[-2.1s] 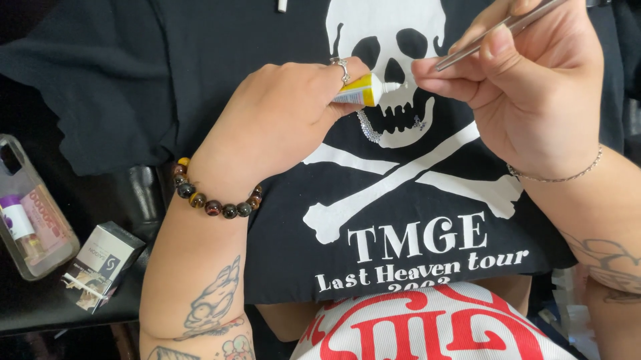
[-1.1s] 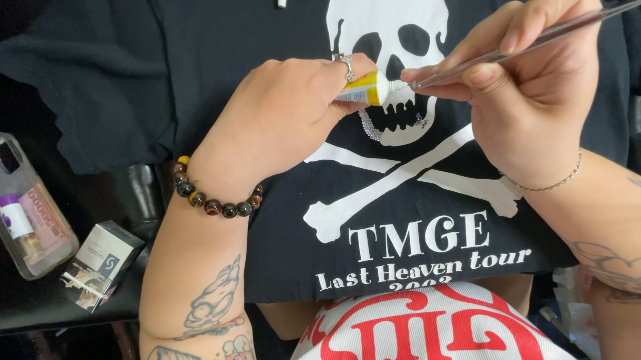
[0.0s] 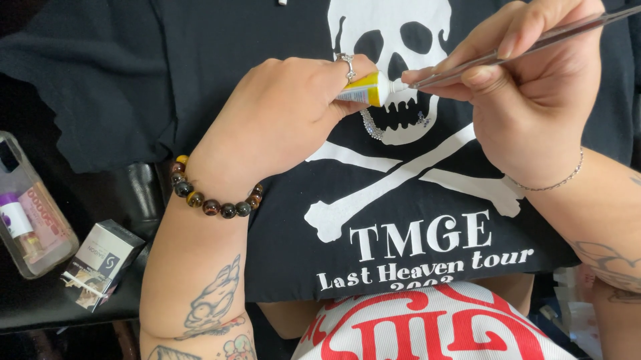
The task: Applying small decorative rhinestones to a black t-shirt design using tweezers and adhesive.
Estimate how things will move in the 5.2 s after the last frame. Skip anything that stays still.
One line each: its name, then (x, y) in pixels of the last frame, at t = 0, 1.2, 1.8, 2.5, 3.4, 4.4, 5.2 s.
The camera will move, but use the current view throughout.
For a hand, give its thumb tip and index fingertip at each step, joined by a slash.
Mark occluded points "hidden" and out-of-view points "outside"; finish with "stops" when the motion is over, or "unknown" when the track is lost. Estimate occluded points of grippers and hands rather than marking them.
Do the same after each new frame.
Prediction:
yellow and white glue tube: (369, 90) (367, 90) (364, 94) (350, 67) (352, 72) stops
metal tweezers: (523, 47) (519, 49) (513, 43) (434, 103) (436, 102) (431, 106) (436, 102)
left hand: (356, 98)/(362, 80) (353, 98)/(354, 83) (354, 102)/(361, 85) (342, 83)/(339, 71) (347, 87)/(337, 78) (347, 86)/(335, 80) (348, 89)/(342, 79)
right hand: (468, 59)/(515, 46) (466, 62)/(512, 48) (458, 56)/(503, 43) (407, 121)/(408, 131) (417, 116)/(409, 123) (409, 127)/(408, 131) (414, 120)/(410, 126)

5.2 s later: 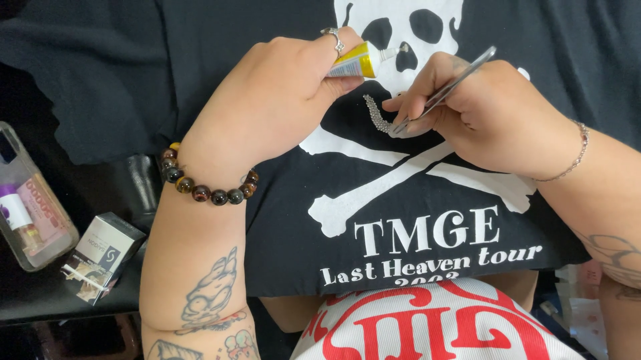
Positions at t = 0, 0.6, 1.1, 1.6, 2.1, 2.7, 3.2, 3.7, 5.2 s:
yellow and white glue tube: (361, 62) (386, 72) (391, 83) (389, 74) (389, 73) (388, 75) (389, 76) (388, 76) (389, 82)
metal tweezers: (446, 92) (469, 49) (466, 48) (468, 46) (473, 61) (469, 90) (462, 96) stops
left hand: (355, 77)/(349, 67) (381, 121)/(374, 72) (377, 143)/(373, 76) (377, 146)/(367, 78) (378, 146)/(364, 78) (378, 147)/(366, 78) (378, 146)/(368, 76) (377, 146)/(367, 78) (378, 132)/(369, 82)
right hand: (422, 111)/(418, 117) (436, 81)/(449, 66) (438, 80)/(451, 56) (435, 82)/(450, 53) (435, 107)/(448, 85) (429, 132)/(440, 115) (425, 134)/(431, 118) stops

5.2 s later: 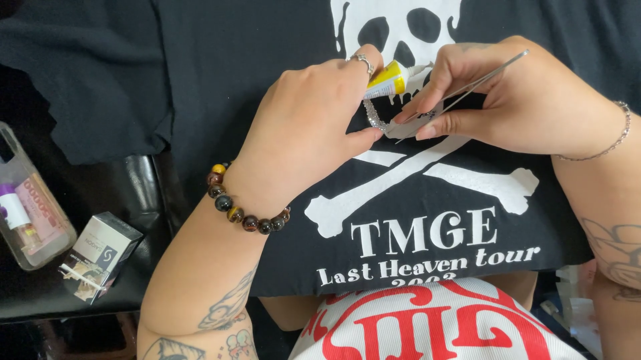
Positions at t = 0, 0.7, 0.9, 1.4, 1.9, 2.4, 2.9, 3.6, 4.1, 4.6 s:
metal tweezers: (461, 94) (455, 134) (438, 169) (426, 163) (420, 159) (421, 160) (443, 131) (436, 139) (447, 145) (445, 150)
left hand: (376, 131)/(367, 81) (363, 139)/(366, 73) (369, 142)/(363, 78) (363, 145)/(362, 82) stops
right hand: (423, 135)/(430, 119) (464, 168)/(447, 153) (458, 187)/(431, 153) (439, 184)/(426, 142) (433, 178)/(438, 155) (431, 180)/(441, 153) (452, 153)/(469, 123) (448, 162)/(449, 131) (459, 164)/(462, 139) (462, 168)/(462, 144)

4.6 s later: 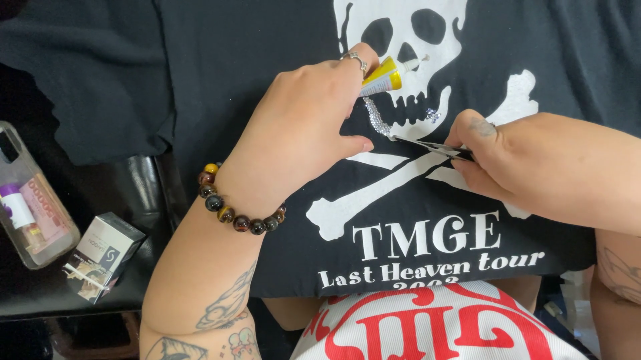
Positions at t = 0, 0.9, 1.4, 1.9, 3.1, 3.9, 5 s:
yellow and white glue tube: (384, 77) (383, 78) (384, 78) (383, 78) (384, 79) (371, 69) (369, 57)
metal tweezers: (449, 151) (442, 153) (445, 151) (445, 151) (448, 149) (500, 60) (527, 9)
left hand: (367, 146)/(365, 84) (365, 147)/(364, 83) (365, 146)/(362, 87) (364, 147)/(362, 88) (365, 146)/(363, 86) (363, 147)/(363, 70) (365, 136)/(348, 65)
right hand: (465, 169)/(466, 145) (456, 176)/(460, 151) (462, 170)/(462, 144) (464, 166)/(461, 143) (463, 167)/(461, 138) (510, 73)/(528, 51) (526, 5)/outside

